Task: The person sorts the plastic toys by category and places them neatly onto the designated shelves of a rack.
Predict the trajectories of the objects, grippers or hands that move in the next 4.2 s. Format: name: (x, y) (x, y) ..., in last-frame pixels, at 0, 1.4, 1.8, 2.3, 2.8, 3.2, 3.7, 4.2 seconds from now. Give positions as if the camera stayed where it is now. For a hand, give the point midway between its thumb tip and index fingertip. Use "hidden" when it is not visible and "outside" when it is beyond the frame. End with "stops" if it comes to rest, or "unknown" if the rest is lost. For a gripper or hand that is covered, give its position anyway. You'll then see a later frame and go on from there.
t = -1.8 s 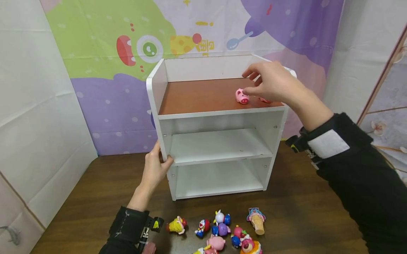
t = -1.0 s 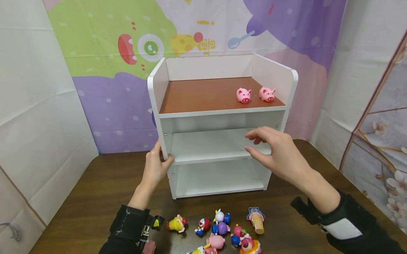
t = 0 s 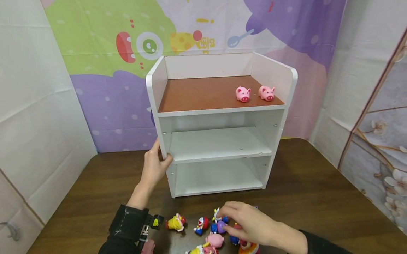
pink toy pig: (215, 240) (212, 236) (220, 233) (236, 207) stops
right hand: (217, 219) (211, 232) (220, 229) (235, 206) stops

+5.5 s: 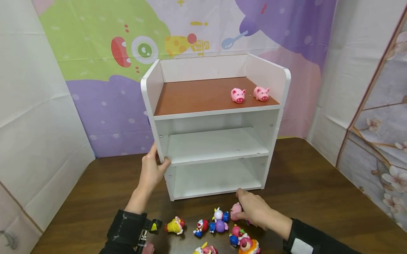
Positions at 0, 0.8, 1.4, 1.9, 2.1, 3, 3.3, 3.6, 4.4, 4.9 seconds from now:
pink toy pig: (237, 210) (237, 205) (236, 189) (235, 157) (234, 142) (217, 96) (213, 95) (212, 96) stops
right hand: (230, 204) (230, 202) (228, 189) (226, 158) (226, 144) (210, 100) (206, 96) (206, 94) (203, 96) (204, 89)

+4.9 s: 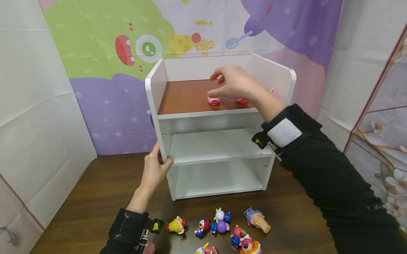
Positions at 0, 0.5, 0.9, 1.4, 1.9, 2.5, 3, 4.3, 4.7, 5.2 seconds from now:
left hand: (168, 148) (168, 147) (168, 147) (168, 148) (167, 147) (168, 147) (168, 147) (167, 198) (160, 230) (155, 244)
right hand: (208, 89) (230, 92) (260, 107) (284, 123) (271, 135) (268, 139) stops

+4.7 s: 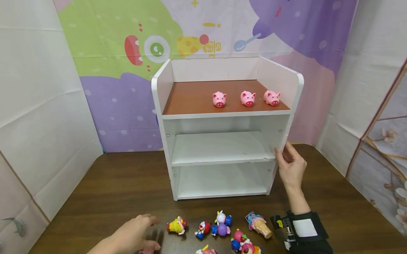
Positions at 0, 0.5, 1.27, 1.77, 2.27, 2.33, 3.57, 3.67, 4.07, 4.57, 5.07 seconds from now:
pink toy pig: (148, 250) (149, 246) (146, 241) (144, 238) hidden hidden (155, 233) (158, 232) (170, 221) (181, 180) (187, 125)
left hand: (161, 229) (155, 242) (156, 234) (162, 229) (159, 229) (158, 231) (158, 226) (161, 224) (173, 214) (184, 175) (189, 123)

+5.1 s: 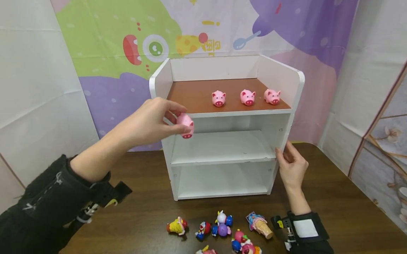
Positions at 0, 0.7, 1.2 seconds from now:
pink toy pig: (185, 126) (182, 96) hidden
left hand: (188, 123) (183, 96) unknown

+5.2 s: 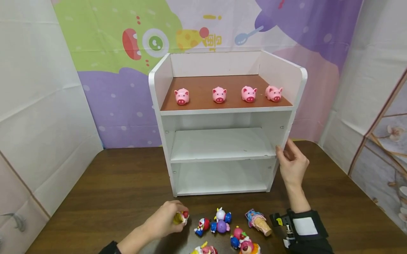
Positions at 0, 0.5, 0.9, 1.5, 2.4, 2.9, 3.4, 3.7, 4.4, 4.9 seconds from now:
yellow ice cream toy with red and white top: (181, 218) (186, 209) (184, 212) (180, 215) (183, 216) (187, 206) (187, 176) (189, 160) (188, 140) (187, 140)
left hand: (185, 214) (188, 205) (186, 210) (183, 211) (182, 212) (185, 202) (187, 175) (189, 159) (185, 138) (184, 138)

